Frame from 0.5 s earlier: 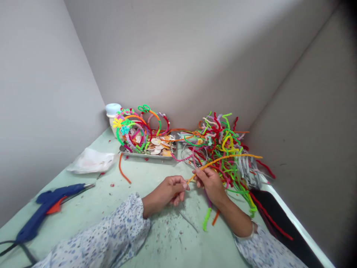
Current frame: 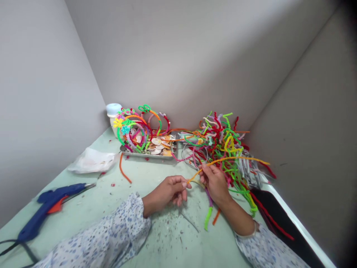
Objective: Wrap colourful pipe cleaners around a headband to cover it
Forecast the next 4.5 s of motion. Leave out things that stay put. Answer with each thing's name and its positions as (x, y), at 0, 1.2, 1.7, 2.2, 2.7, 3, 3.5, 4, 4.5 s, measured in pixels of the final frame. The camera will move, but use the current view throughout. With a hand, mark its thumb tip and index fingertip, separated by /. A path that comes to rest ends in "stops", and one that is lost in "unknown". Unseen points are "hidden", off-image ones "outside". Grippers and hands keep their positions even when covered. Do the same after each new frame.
long orange pipe cleaner: (228, 159) (224, 163) (226, 168) (230, 168) (229, 168) (229, 169) (224, 170) (228, 172) (223, 188)
headband partly wrapped in green, purple and cream: (194, 182) (193, 182) (191, 182) (191, 181) (190, 181) (194, 177) (196, 175) (195, 167) (196, 167)
left hand: (189, 184)/(190, 189) (189, 183)/(188, 188) (187, 181)/(187, 189) (182, 186)/(174, 191) (177, 188)/(176, 188) (188, 181)/(183, 176) (184, 173)/(185, 171) (181, 173)/(182, 175) (184, 175)/(188, 171)
right hand: (204, 165)/(199, 169) (196, 171)/(193, 177) (193, 175)/(192, 180) (202, 167)/(200, 170) (202, 168)/(199, 171) (202, 168)/(199, 171) (199, 169)/(195, 170) (204, 166)/(202, 167) (196, 175)/(193, 173)

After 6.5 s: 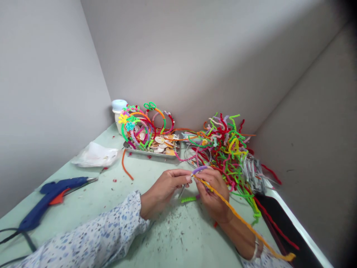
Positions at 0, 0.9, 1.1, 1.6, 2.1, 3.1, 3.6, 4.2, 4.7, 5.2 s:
long orange pipe cleaner: (232, 208) (235, 218) (235, 220) (235, 221) (236, 223) (238, 220) (254, 208) (238, 221) (249, 219) (250, 215)
headband partly wrapped in green, purple and cream: (206, 170) (207, 170) (207, 170) (207, 170) (207, 172) (203, 187) (202, 207) stops
left hand: (193, 180)/(196, 175) (195, 182)/(196, 177) (194, 182)/(196, 176) (194, 182)/(195, 176) (193, 180)/(194, 174) (192, 179)/(197, 177) (191, 180)/(195, 181) (190, 181)/(185, 187) stops
right hand: (198, 181)/(195, 176) (199, 181)/(197, 177) (199, 182)/(197, 177) (199, 181)/(197, 177) (199, 181)/(197, 177) (200, 181)/(199, 176) (198, 180)/(195, 178) (196, 186)/(193, 184) (197, 185)/(194, 182) (198, 184)/(195, 182)

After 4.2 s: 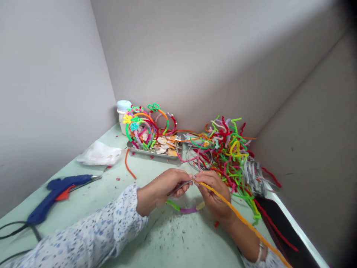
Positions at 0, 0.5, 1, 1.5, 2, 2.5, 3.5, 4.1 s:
long orange pipe cleaner: (239, 215) (249, 212) (250, 209) (253, 211) (255, 209) (262, 194) (210, 140) (215, 140)
headband partly wrapped in green, purple and cream: (202, 205) (202, 204) (203, 204) (203, 204) (203, 204) (204, 200) (208, 200) (208, 200)
right hand: (199, 184)/(196, 181) (199, 182)/(197, 179) (200, 182)/(198, 179) (200, 182)/(198, 179) (200, 181)/(198, 179) (201, 179)/(196, 176) (199, 174)/(199, 180) (199, 175)/(199, 182)

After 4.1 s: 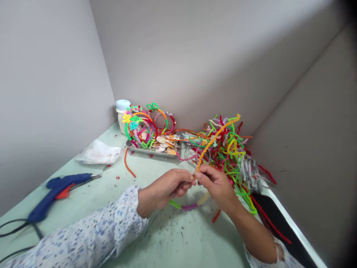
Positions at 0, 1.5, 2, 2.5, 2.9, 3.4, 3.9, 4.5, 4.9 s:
long orange pipe cleaner: (213, 140) (191, 134) (184, 142) (184, 141) (188, 143) (189, 145) (189, 147) (185, 152) (181, 161)
headband partly wrapped in green, purple and cream: (205, 198) (206, 200) (205, 201) (205, 196) (205, 197) (205, 196) (206, 196) (206, 202) (197, 209)
left hand: (192, 181)/(192, 184) (192, 178)/(192, 181) (191, 178)/(193, 181) (195, 178)/(195, 182) (196, 178)/(194, 183) (196, 178)/(194, 184) (195, 177)/(193, 184) (184, 155)/(189, 156) (196, 178)/(193, 179)
right hand: (197, 174)/(197, 181) (201, 177)/(197, 175) (201, 178)/(194, 177) (203, 178)/(196, 177) (203, 180)/(196, 178) (199, 179)/(197, 181) (200, 178)/(197, 181) (207, 165)/(204, 168) (197, 176)/(194, 178)

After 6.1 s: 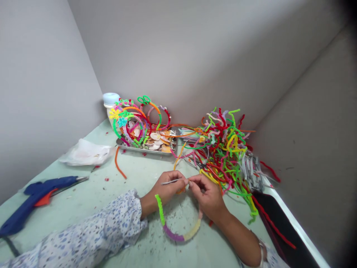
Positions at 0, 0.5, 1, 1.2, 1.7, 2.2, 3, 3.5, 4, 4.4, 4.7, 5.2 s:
long orange pipe cleaner: (175, 166) (175, 167) (175, 161) (176, 158) (170, 162) (168, 163) (166, 164) (166, 162) (167, 160) (168, 160) (167, 163) (175, 147)
headband partly wrapped in green, purple and cream: (199, 223) (201, 221) (210, 209) (217, 209) (216, 221) (217, 226) (210, 227) (209, 224) (206, 226) (204, 226) (203, 228) (205, 217)
left hand: (189, 180)/(187, 185) (188, 182)/(188, 186) (183, 175)/(179, 184) (188, 192)/(194, 191) (189, 182)/(191, 185) (188, 186)/(191, 183) (188, 186)/(188, 185) (188, 184)/(190, 181) (183, 183)/(184, 185) (186, 184)/(182, 182) (186, 187)/(181, 186) (184, 180)/(185, 166)
right hand: (191, 183)/(189, 183) (194, 181)/(191, 181) (205, 170)/(203, 169) (207, 168)/(205, 169) (190, 178)/(187, 180) (190, 184)/(189, 187) (189, 183)/(186, 187) (191, 182)/(189, 186) (188, 184)/(186, 187) (187, 185)/(186, 186) (186, 187)/(185, 190) (193, 178)/(194, 183)

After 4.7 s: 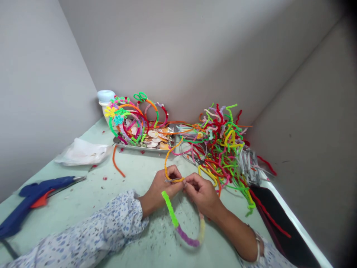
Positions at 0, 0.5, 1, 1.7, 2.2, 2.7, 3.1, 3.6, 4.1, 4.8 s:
long orange pipe cleaner: (166, 161) (173, 145) (142, 177) (150, 154) (147, 162) (146, 166) (150, 166) (147, 165) (142, 165) (137, 178)
headband partly wrapped in green, purple and cream: (202, 223) (205, 212) (204, 211) (203, 220) (204, 216) (197, 220) (199, 220) (198, 222) (195, 222) (193, 225)
left hand: (185, 184)/(180, 183) (183, 177)/(183, 163) (177, 172)/(182, 162) (181, 169)/(181, 169) (185, 179)/(184, 164) (182, 179)/(182, 181) (182, 179)/(183, 181) (183, 178)/(183, 179) (182, 177)/(180, 176) (178, 179)/(179, 177)
right hand: (185, 184)/(184, 186) (192, 175)/(192, 179) (190, 175)/(191, 180) (188, 182)/(187, 186) (190, 178)/(190, 182) (185, 185)/(183, 183) (186, 182)/(184, 183) (186, 183)/(184, 185) (186, 184)/(182, 184) (184, 187)/(180, 186)

